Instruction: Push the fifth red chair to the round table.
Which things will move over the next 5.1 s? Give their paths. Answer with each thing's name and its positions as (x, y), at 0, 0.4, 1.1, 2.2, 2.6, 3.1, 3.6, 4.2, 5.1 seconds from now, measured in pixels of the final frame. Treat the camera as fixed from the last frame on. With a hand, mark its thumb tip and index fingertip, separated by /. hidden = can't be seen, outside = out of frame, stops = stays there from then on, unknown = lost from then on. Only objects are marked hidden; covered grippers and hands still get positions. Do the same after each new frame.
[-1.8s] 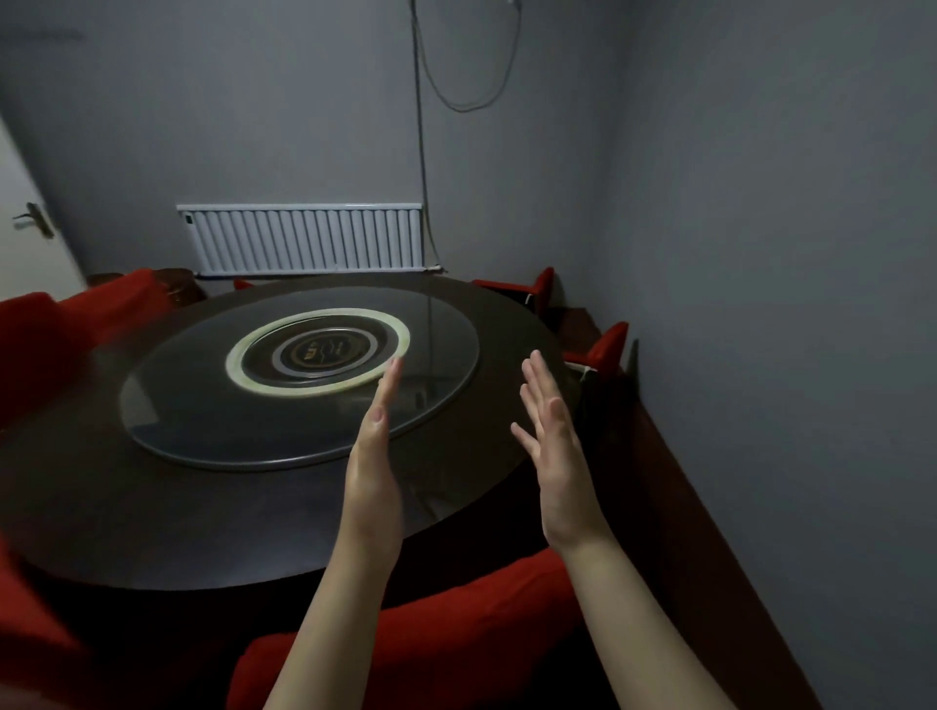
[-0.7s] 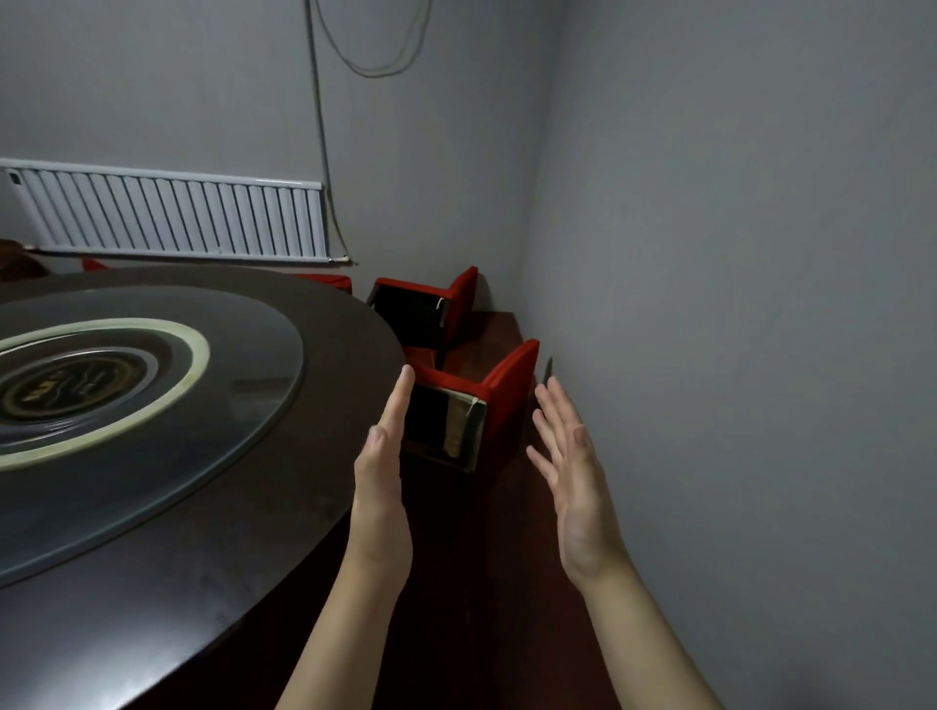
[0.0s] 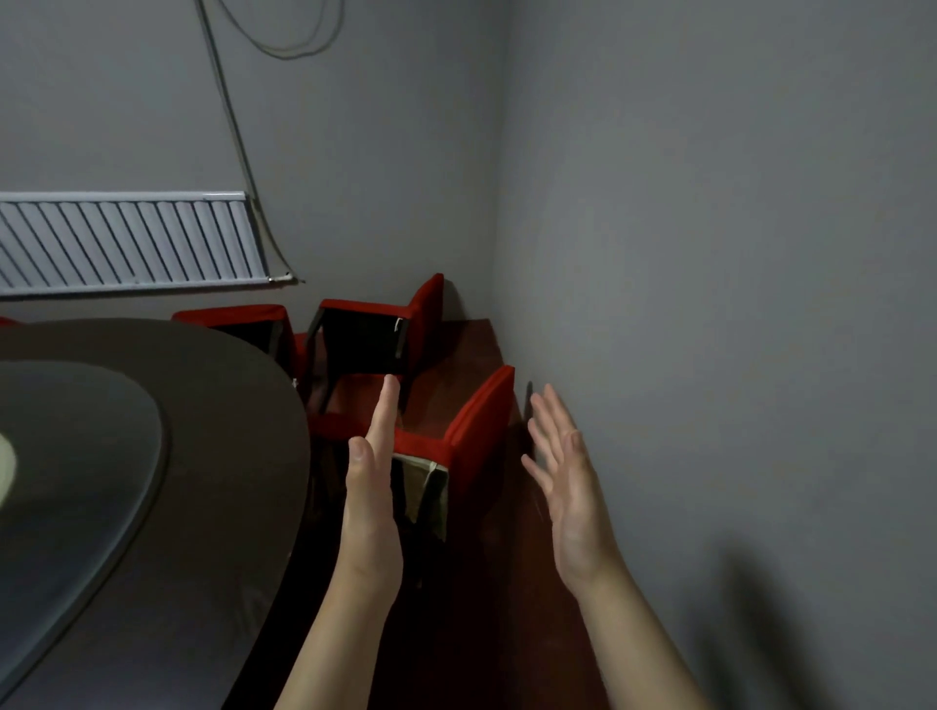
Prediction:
red fabric-covered chair: (442, 458) (442, 458) (442, 458) (442, 458) (442, 458) (448, 482) (435, 458) (390, 405) (396, 396)
left hand: (371, 429)/(401, 376) (369, 323)/(369, 311) (379, 259)/(369, 260) (436, 311)/(426, 316) (485, 369)/(461, 360) (494, 403)/(475, 393) (479, 381)/(461, 375) (432, 346)/(407, 335) (428, 331)/(396, 313)
right hand: (569, 425)/(542, 382) (487, 311)/(469, 299) (444, 258)/(429, 258) (469, 304)/(464, 310) (497, 378)/(481, 358) (504, 383)/(489, 378) (494, 361)/(476, 355) (443, 302)/(420, 276) (429, 313)/(395, 308)

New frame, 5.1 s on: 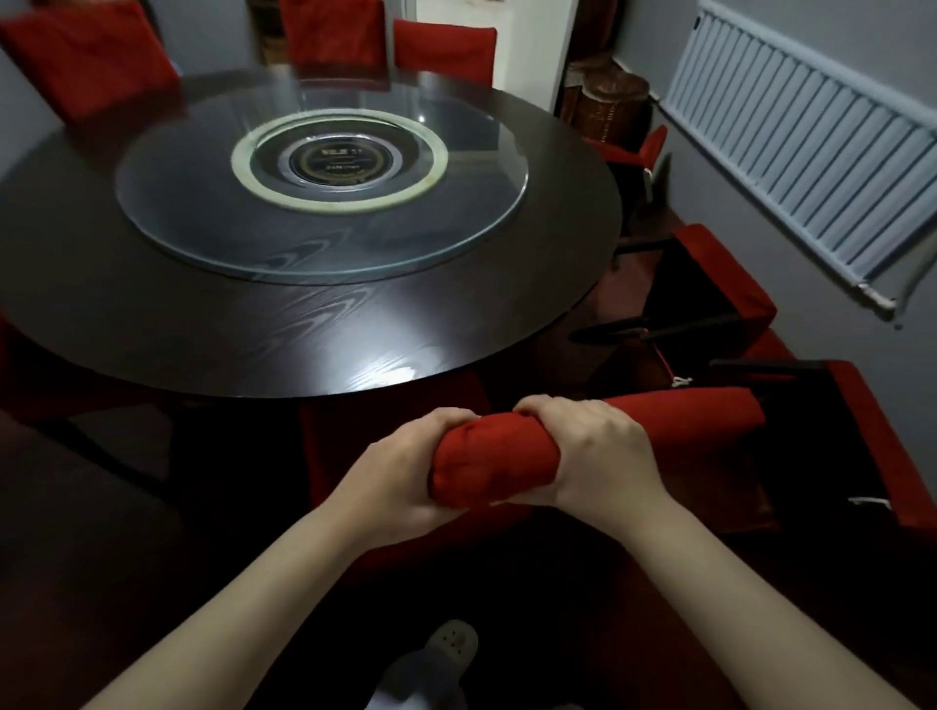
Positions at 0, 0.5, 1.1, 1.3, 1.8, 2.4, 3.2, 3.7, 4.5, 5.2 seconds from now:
red fabric-covered chair: (505, 490) (434, 473) (387, 448) (358, 436) (313, 423) (192, 404) (41, 397) outside outside (1, 380)
left hand: (479, 503)/(481, 416) (348, 481)/(308, 379) (307, 419)/(252, 348) (241, 399)/(191, 337) (181, 358)/(149, 275) (28, 327)/(23, 262) outside outside outside outside
right hand: (490, 493)/(519, 416) (495, 404)/(512, 349) (386, 386)/(420, 328) (333, 376)/(371, 316) (333, 349)/(359, 295) (167, 320)/(220, 275) outside/(18, 251) outside/(60, 259) (15, 344)/(89, 313) (49, 377)/(106, 325)

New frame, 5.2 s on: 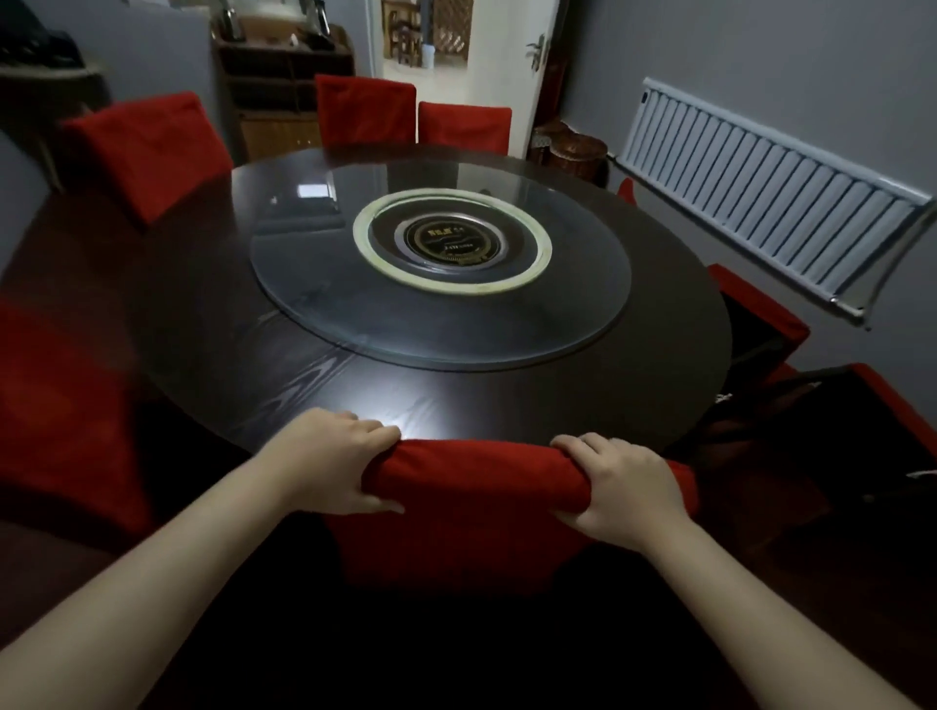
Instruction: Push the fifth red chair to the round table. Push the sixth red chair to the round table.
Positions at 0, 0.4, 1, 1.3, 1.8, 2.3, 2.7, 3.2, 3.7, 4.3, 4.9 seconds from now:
red fabric-covered chair: (476, 527) (517, 549) (522, 528) (494, 529) (491, 531) (478, 532) (478, 532) (478, 532) (478, 532) (478, 532) hidden
left hand: (403, 512)/(383, 454) (458, 536)/(422, 485) (450, 533)/(415, 478) (425, 528)/(390, 469) (430, 540)/(397, 481) (450, 488)/(396, 402) (167, 252)/(296, 175) (515, 351)/(526, 284) (622, 537)/(587, 479) (664, 418)/(633, 394) outside
right hand: (551, 514)/(557, 450) (605, 532)/(601, 472) (596, 535)/(597, 467) (566, 559)/(568, 490) (579, 544)/(578, 475) (543, 494)/(562, 427) (753, 281)/(672, 197) outside/(835, 245) (626, 534)/(622, 464) (704, 431)/(693, 395) outside

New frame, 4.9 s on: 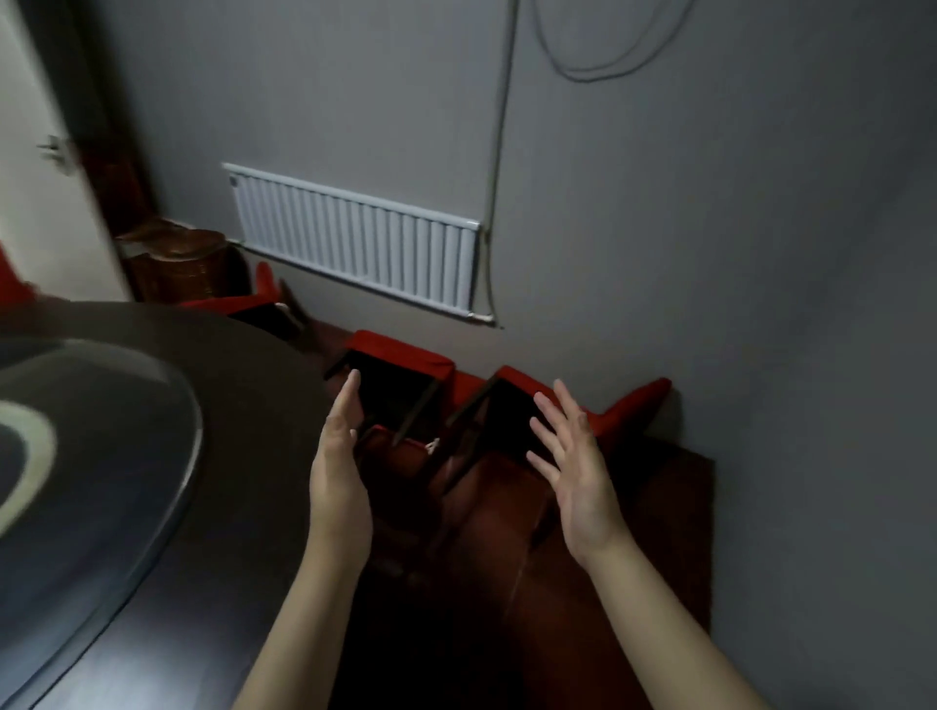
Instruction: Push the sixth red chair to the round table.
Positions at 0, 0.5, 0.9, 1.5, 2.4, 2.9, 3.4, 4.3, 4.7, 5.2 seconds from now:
red fabric-covered chair: (564, 432) (564, 432) (564, 432) (564, 432) (564, 432) (564, 432) (564, 432) (581, 421) (581, 392) (579, 379)
left hand: (342, 412)/(360, 374) (592, 338)/(591, 325) (676, 306)/(665, 303) (682, 280)/(678, 280) (650, 335)/(633, 325) (647, 384)/(625, 374) (641, 402)/(623, 388) (651, 379)/(640, 379) (642, 355)/(629, 353) (644, 342)/(630, 336)
right hand: (576, 405)/(552, 380) (762, 377)/(736, 361) (797, 325)/(772, 319) (757, 293)/(744, 291) (679, 316)/(670, 322) (648, 369)/(641, 363) (652, 396)/(633, 384) (655, 376)/(646, 373) (662, 343)/(643, 327) (662, 326)/(656, 313)

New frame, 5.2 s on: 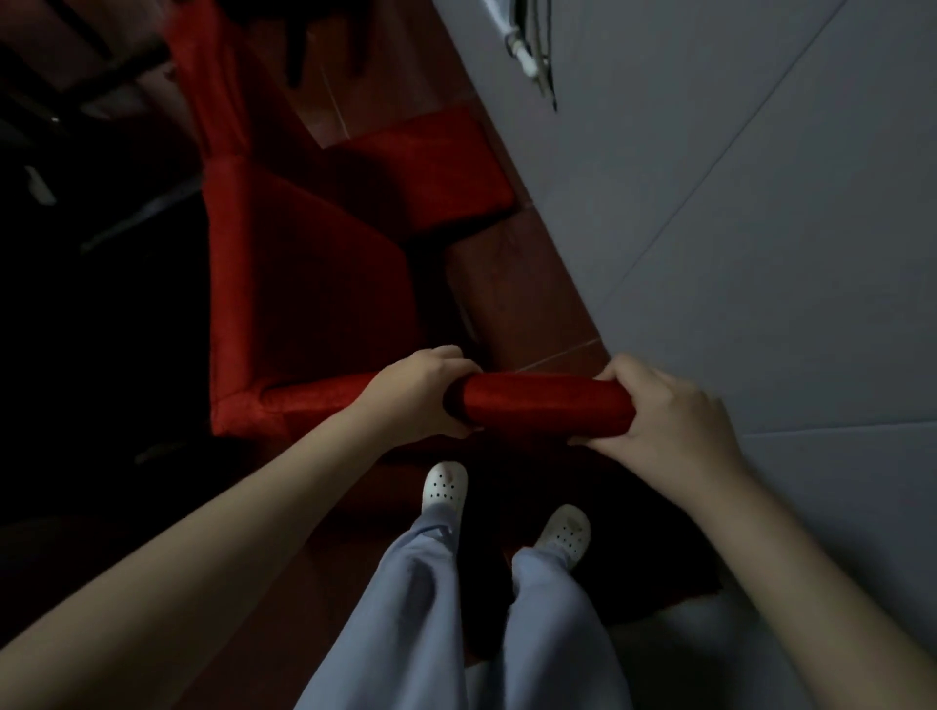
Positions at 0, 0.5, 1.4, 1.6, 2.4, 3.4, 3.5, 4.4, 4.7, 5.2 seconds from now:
red fabric-covered chair: (359, 359) (301, 374) (233, 407) (214, 408) (159, 425) (22, 494) outside outside outside outside
left hand: (476, 434)/(486, 380) (412, 488)/(404, 377) (42, 673)/outside (8, 651)/outside outside outside outside outside outside outside
right hand: (571, 447)/(600, 395) (396, 472)/(415, 405) (240, 542)/(219, 453) (133, 585)/(123, 473) (151, 568)/(105, 457) outside outside outside outside outside

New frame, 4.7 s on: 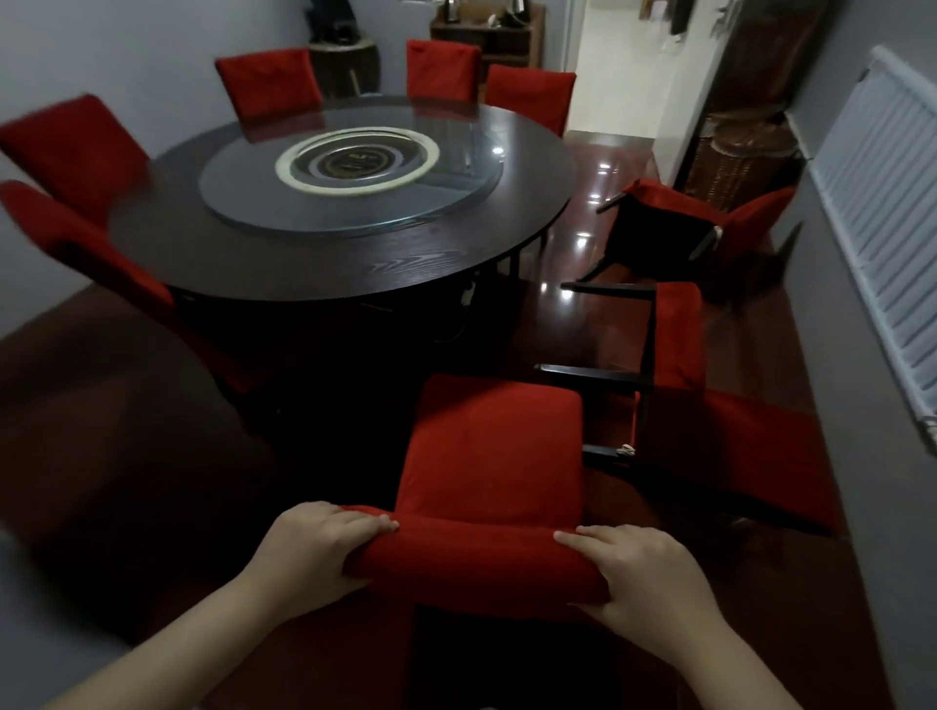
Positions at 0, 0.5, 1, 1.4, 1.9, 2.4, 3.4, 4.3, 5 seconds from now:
red fabric-covered chair: (486, 520) (523, 494) (562, 381) (522, 303) (518, 240) (491, 222) (456, 233) (380, 179) (361, 187)
left hand: (361, 626)/(392, 552) (453, 530)/(456, 476) (514, 340)/(489, 308) (475, 234)/(435, 217) (452, 174)/(405, 180) (437, 151)/(391, 164) (401, 164)/(354, 181) (327, 124)/(293, 142) (317, 123)/(283, 143)
right hand: (562, 602)/(548, 527) (622, 526)/(591, 467) (638, 312)/(602, 269) (558, 224)/(532, 164) (516, 186)/(530, 162) (493, 163)/(505, 150) (459, 165)/(473, 161) (380, 131)/(401, 128) (365, 131)/(390, 133)

